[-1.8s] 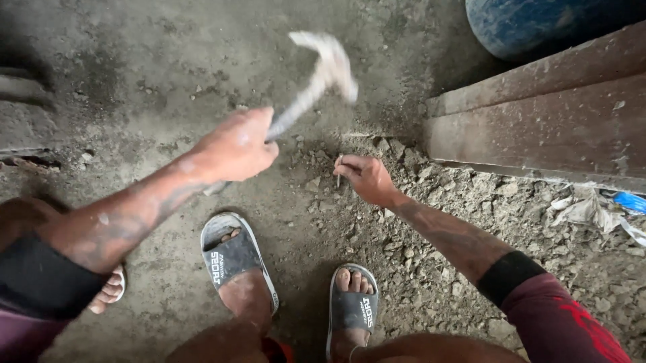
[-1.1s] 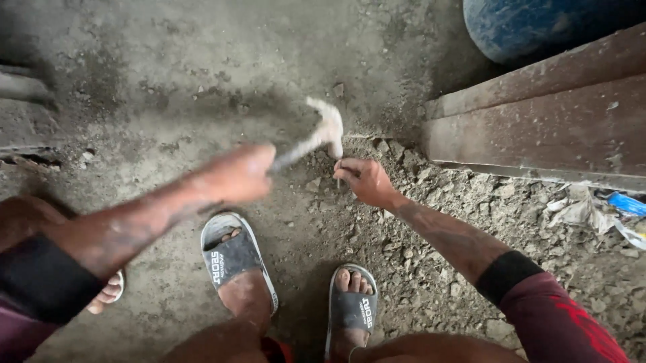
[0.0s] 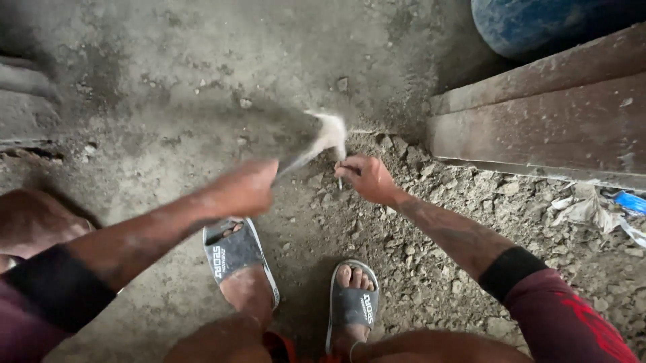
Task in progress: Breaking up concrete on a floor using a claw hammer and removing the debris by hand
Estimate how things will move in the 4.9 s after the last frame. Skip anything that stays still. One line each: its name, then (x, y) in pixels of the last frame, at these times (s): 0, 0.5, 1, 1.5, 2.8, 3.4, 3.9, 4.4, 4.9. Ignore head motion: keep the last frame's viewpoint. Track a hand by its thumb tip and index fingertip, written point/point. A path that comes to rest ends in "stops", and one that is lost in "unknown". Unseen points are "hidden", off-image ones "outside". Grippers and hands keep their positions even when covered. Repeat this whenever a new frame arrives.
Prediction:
claw hammer: (303, 159) (296, 156) (292, 118) (277, 99) (292, 163) (283, 155) (258, 136) (282, 195) (285, 213)
metal nail: (340, 176) (341, 177) (339, 182) (340, 185) (341, 192) (342, 195) (342, 197) (340, 199) (341, 204)
left hand: (277, 184)/(271, 177) (271, 203)/(267, 190) (281, 188)/(274, 174) (280, 188)/(269, 171) (276, 215)/(270, 191) (287, 215)/(268, 212) (277, 224)/(278, 217) (280, 245)/(278, 233) (275, 250)/(276, 236)
right hand: (335, 173)/(339, 166) (334, 175)/(338, 167) (334, 177)/(337, 170) (334, 179)/(336, 171) (334, 181)/(338, 177) (335, 186)/(339, 182) (334, 189)/(337, 184) (331, 191)/(336, 186) (331, 196)/(339, 190)

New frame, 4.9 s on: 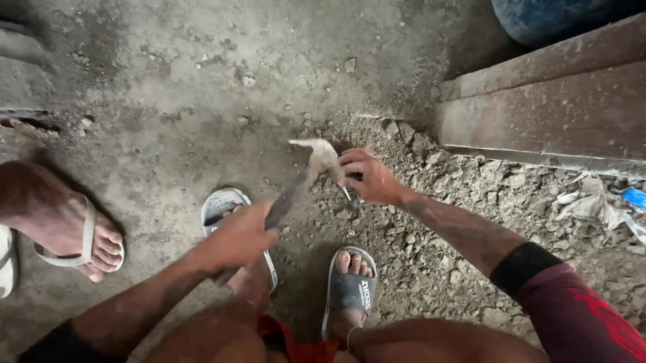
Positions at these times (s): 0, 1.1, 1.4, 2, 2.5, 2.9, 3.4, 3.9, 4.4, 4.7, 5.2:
claw hammer: (289, 198) (241, 200) (245, 202) (256, 191) (385, 96) (405, 89) (379, 131) (390, 116) (408, 83) (377, 118) (367, 105)
metal nail: (345, 191) hidden hidden (394, 154) (388, 159) (388, 159) (383, 164) (383, 164) (383, 165) (378, 171) (394, 171)
left hand: (278, 235)/(279, 220) (243, 240)/(244, 242) (246, 245)/(243, 249) (258, 224)/(247, 228) (349, 139)/(335, 111) (359, 112)/(365, 100) (344, 129)/(351, 121) (343, 129)/(354, 113) (358, 118)/(368, 87) (335, 131)/(351, 103) (320, 138)/(329, 113)
right hand: (336, 182)/(343, 177) (295, 223)/(289, 223) (353, 196)/(349, 178) (384, 159)/(383, 161) (380, 160)/(381, 161) (381, 163)/(382, 163) (379, 164)/(380, 163) (378, 166)/(377, 169) (375, 169)/(376, 169) (372, 172)/(375, 172) (386, 172)/(383, 174)

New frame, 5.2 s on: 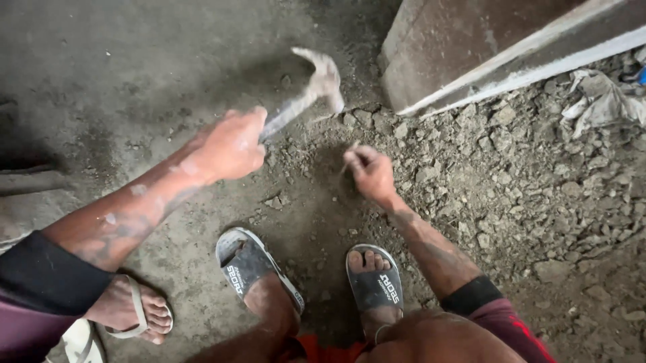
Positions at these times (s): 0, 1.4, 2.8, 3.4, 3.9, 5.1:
claw hammer: (290, 111) (314, 133) (278, 149) (259, 117) (270, 130) (279, 226)
metal nail: (349, 157) (341, 175) (339, 161) (336, 160) (335, 159) (348, 162)
left hand: (258, 156)/(262, 132) (272, 160)/(278, 155) (256, 190)/(257, 176) (260, 201)/(257, 186) (266, 182)/(261, 167) (270, 269)/(265, 263)
right hand: (341, 161)/(340, 164) (339, 176)/(343, 177) (335, 174)/(337, 172) (334, 176)/(336, 173) (333, 171)/(337, 168) (349, 167)/(344, 174)

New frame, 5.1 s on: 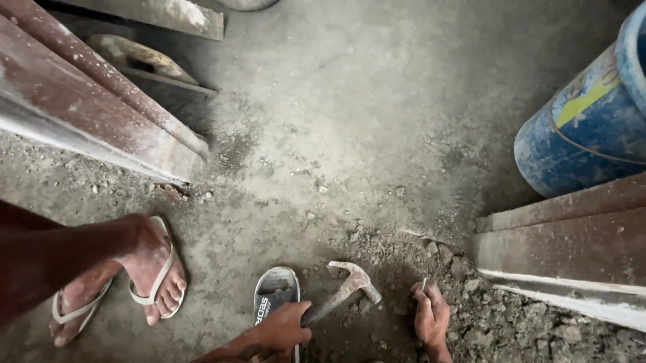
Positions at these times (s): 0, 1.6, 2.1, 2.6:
claw hammer: (335, 298) hidden (320, 293) (313, 266)
metal nail: (423, 286) hidden hidden (437, 282)

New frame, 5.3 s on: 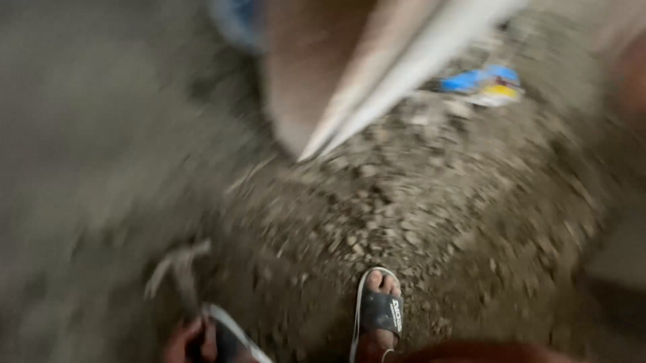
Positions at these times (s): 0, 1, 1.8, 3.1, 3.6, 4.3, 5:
claw hammer: (188, 287) (186, 285) (193, 271) (215, 276) (172, 272) (200, 275) (205, 261)
metal nail: hidden (254, 237) (256, 237) (263, 235) (250, 228) (254, 234) (266, 227)
left hand: (200, 316)/(202, 347) (192, 306)/(196, 323) (199, 296)/(200, 295) (220, 302)/(225, 303) (182, 290)/(188, 314) (203, 292)/(206, 325) (207, 284)/(210, 282)
right hand: (605, 93)/(594, 82) (256, 248)/(261, 246) (257, 250)/(259, 246) (263, 247)/(266, 241) (255, 238)/(258, 235) (262, 242)/(265, 242) (272, 236)/(272, 233)

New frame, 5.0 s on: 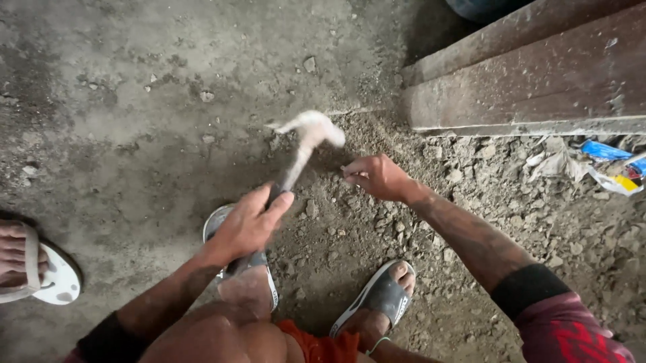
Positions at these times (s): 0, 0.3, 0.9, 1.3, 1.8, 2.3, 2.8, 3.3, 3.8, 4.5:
claw hammer: (293, 171) (309, 216) (312, 174) (323, 175) (294, 160) (281, 179) (269, 179) (285, 198) (269, 172) (273, 186)
metal nail: (345, 171) (360, 192) (366, 163) (368, 169) (348, 171) (329, 180) (332, 183) (331, 187) (335, 185) (336, 192)
left hand: (293, 195)/(280, 192) (303, 230)/(293, 247) (314, 194)/(302, 213) (325, 195)/(313, 209) (297, 190)/(289, 203) (282, 201)/(266, 219) (277, 200)/(262, 233) (287, 214)/(263, 256) (269, 182)/(259, 218) (278, 203)/(273, 226)
right hand: (346, 182)/(346, 180) (361, 193)/(360, 194) (361, 174)/(362, 170) (365, 174)/(364, 174) (344, 178)/(346, 179) (327, 185)/(329, 184) (326, 185)/(334, 192) (327, 192)/(330, 191) (330, 189)/(333, 189) (333, 197)/(338, 197)

